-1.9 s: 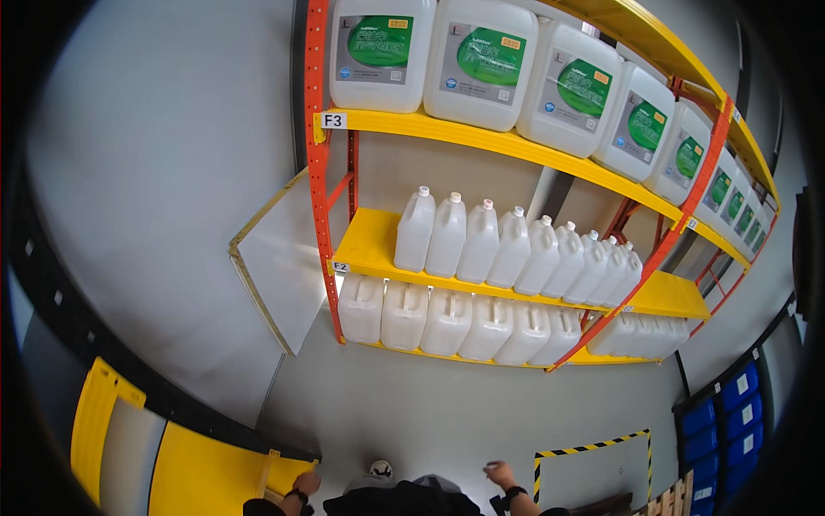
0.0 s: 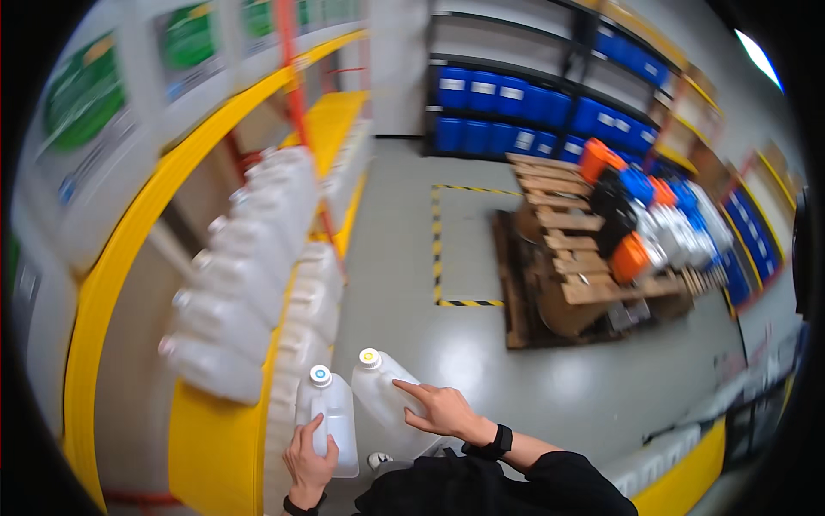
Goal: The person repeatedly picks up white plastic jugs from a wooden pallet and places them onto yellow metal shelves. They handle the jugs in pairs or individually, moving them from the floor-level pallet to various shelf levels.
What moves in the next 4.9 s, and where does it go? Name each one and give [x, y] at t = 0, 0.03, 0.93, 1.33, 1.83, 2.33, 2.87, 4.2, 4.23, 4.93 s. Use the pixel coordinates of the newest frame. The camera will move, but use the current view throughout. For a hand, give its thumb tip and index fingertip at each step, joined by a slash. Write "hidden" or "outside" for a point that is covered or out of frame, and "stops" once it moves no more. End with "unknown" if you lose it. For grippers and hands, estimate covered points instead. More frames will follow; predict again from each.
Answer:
white jug with blue-marked cap: [327, 421] [344, 414] [636, 350] [670, 314] [686, 298] [673, 254] [652, 227] [646, 223] stops
white jug with yellow-marked cap: [393, 400] [409, 396] [646, 383] [677, 350] [697, 334] [705, 302] [687, 253] [672, 252] stops
left hand: [328, 440]/[318, 418] [346, 432]/[337, 409] [642, 347]/[650, 335] [675, 313]/[680, 304] [693, 291]/[695, 284] [682, 242]/[679, 233] [663, 229]/[659, 218] [652, 365]/[646, 373] [649, 378]/[644, 387] [623, 439]/[618, 443]
right hand: [409, 414]/[397, 383] [427, 409]/[418, 377] [656, 388]/[668, 378] [689, 356]/[698, 349] [708, 338]/[714, 332] [714, 302]/[716, 294] [696, 255]/[697, 246] [672, 328]/[669, 328] [672, 330]/[669, 331] [641, 334]/[638, 337]

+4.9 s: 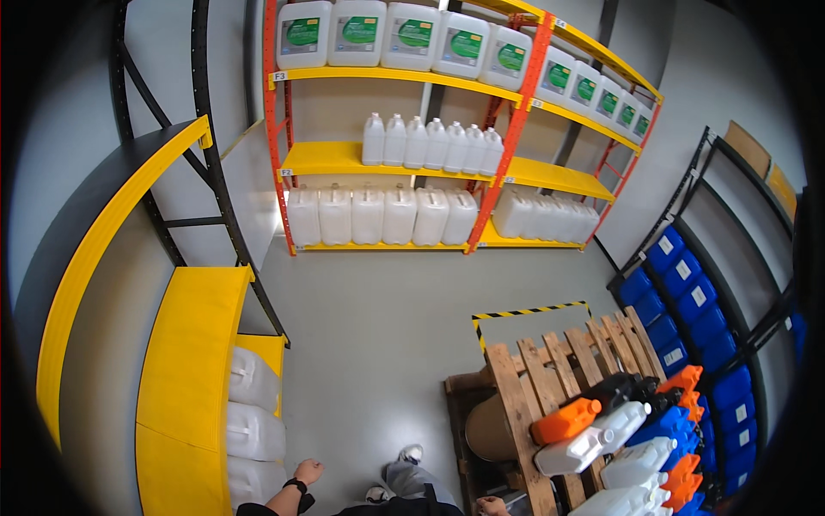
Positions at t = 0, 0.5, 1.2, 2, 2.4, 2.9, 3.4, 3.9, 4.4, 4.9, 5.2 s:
white jug with red-marked cap: [373, 139] [373, 139] [373, 139] [373, 139] [379, 139] [388, 154] [415, 223] [392, 318] [438, 430] [503, 497] [574, 501]
white jug with blue-marked cap: [394, 141] [394, 141] [394, 141] [394, 141] [400, 139] [403, 170] [402, 255] [347, 341] [372, 449] outside outside
left hand: [324, 466]/[320, 467] [280, 413]/[279, 417] [298, 325]/[293, 329] [379, 134]/[377, 127] [382, 135]/[379, 128] [379, 148]/[389, 140] [404, 212]/[428, 213] [391, 302]/[417, 315] [430, 421]/[464, 434] [508, 496]/[539, 488] [592, 494]/[608, 474]
right hand: [479, 498]/[475, 502] [453, 427]/[454, 432] [435, 298]/[439, 302] [402, 139]/[409, 131] [398, 135]/[405, 126] [400, 160]/[415, 157] [389, 234]/[406, 246] [341, 318]/[339, 342] [362, 434]/[360, 467] outside outside

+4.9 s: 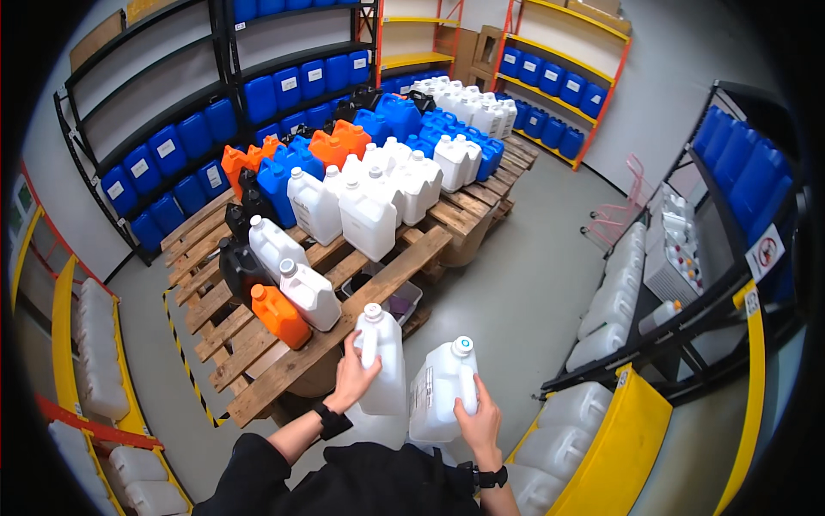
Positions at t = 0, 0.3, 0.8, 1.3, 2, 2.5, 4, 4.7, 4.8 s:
white jug with red-marked cap: [380, 361] [358, 280] [338, 235] stops
white jug with blue-marked cap: [443, 391] [473, 326] [493, 260] [509, 233] [556, 206] [540, 164] [482, 144] [482, 144] hidden
left hand: [379, 359]/[357, 332] [348, 265]/[322, 255] [341, 235]/[319, 226] [459, 211]/[457, 209] [566, 198]/[560, 204] [554, 158]/[547, 162] [542, 255]/[537, 260] [570, 325]/[570, 325] [567, 341]/[566, 340]
right hand: [457, 403]/[477, 378] [487, 330]/[500, 306] [508, 254]/[518, 237] [523, 223]/[529, 212] [566, 204]/[569, 192] [557, 163]/[554, 149] [514, 199]/[509, 200] [485, 251]/[489, 250] [464, 270]/[470, 271]

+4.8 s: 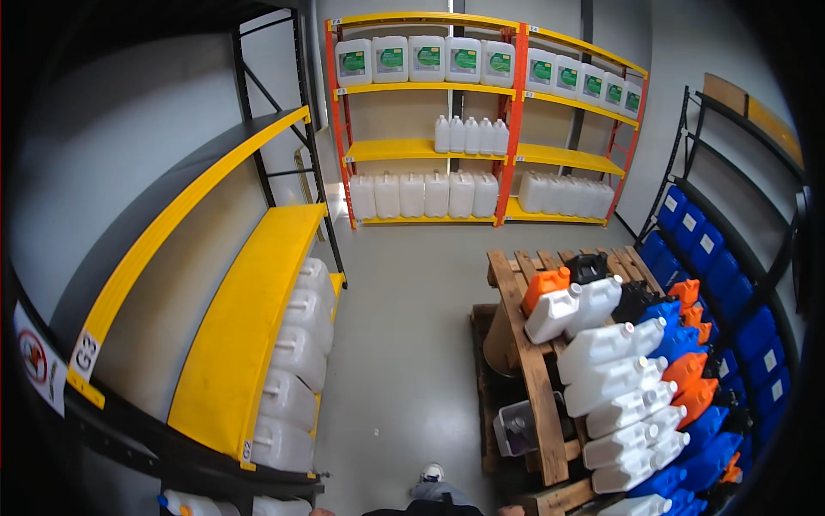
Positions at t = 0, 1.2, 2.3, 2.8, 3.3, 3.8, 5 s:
white jug with yellow-marked cap: [442, 134] [442, 134] [442, 134] [442, 134] [437, 130] [448, 152] [399, 239]
white jug with plain cap: [456, 134] [456, 134] [456, 134] [456, 134] [453, 133] [449, 167] [366, 256]
left hand: [332, 507]/[332, 511] [365, 286]/[364, 292] [391, 203]/[389, 206] [441, 129]/[439, 125] [435, 130]/[438, 124] [440, 146]/[448, 146] [388, 226]/[395, 235]

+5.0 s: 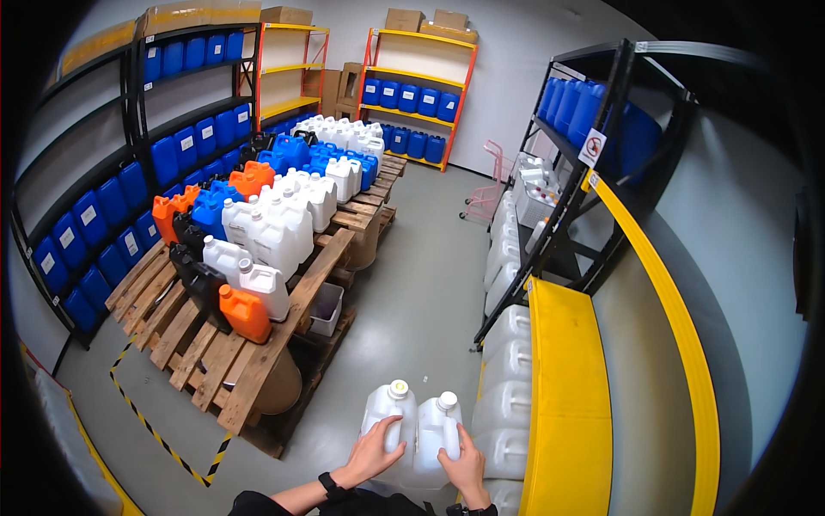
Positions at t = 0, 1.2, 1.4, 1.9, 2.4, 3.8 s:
white jug with yellow-marked cap: [389, 428] [432, 231] [430, 206] [432, 177] [417, 158] [377, 147]
white jug with plain cap: [438, 439] [456, 240] [454, 215] [451, 186] [432, 157] [385, 141]
left hand: [405, 445]/[398, 417] [445, 231]/[433, 220] [442, 204]/[432, 196] [441, 176]/[433, 171] [425, 157]/[415, 153] [397, 165]/[396, 170]
right hand: [440, 452]/[461, 426] [460, 240]/[465, 229] [458, 215]/[463, 207] [454, 186]/[458, 180] [437, 158]/[436, 152] [401, 155]/[394, 154]

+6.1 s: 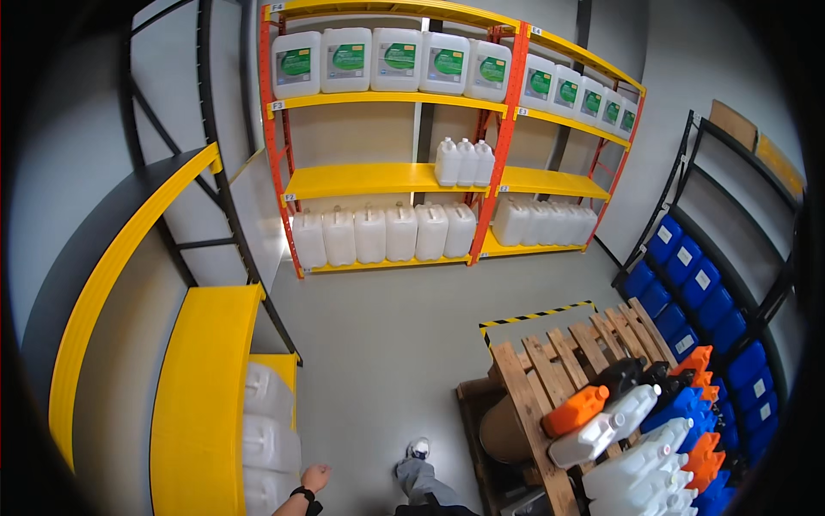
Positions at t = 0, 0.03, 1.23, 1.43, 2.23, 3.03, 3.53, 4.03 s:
white jug with blue-marked cap: [447, 163] [447, 163] [447, 163] [447, 163] [440, 160] [459, 205] [419, 280] [394, 365]
white jug with plain cap: [465, 163] [465, 163] [465, 163] [465, 163] [459, 160] [453, 228] [380, 292] [344, 369]
left hand: [328, 470]/[326, 469] [331, 460]/[329, 460] [373, 261]/[369, 264] [407, 205]/[407, 206] [444, 154]/[439, 146] [447, 189]/[462, 186] [416, 253]/[435, 261] [389, 340]/[408, 360]
right hand: outside [485, 514]/outside [472, 300]/[473, 304] [471, 284]/[475, 286] [461, 154]/[467, 147] [446, 210]/[464, 214] [378, 268]/[381, 285] [344, 350]/[335, 374]

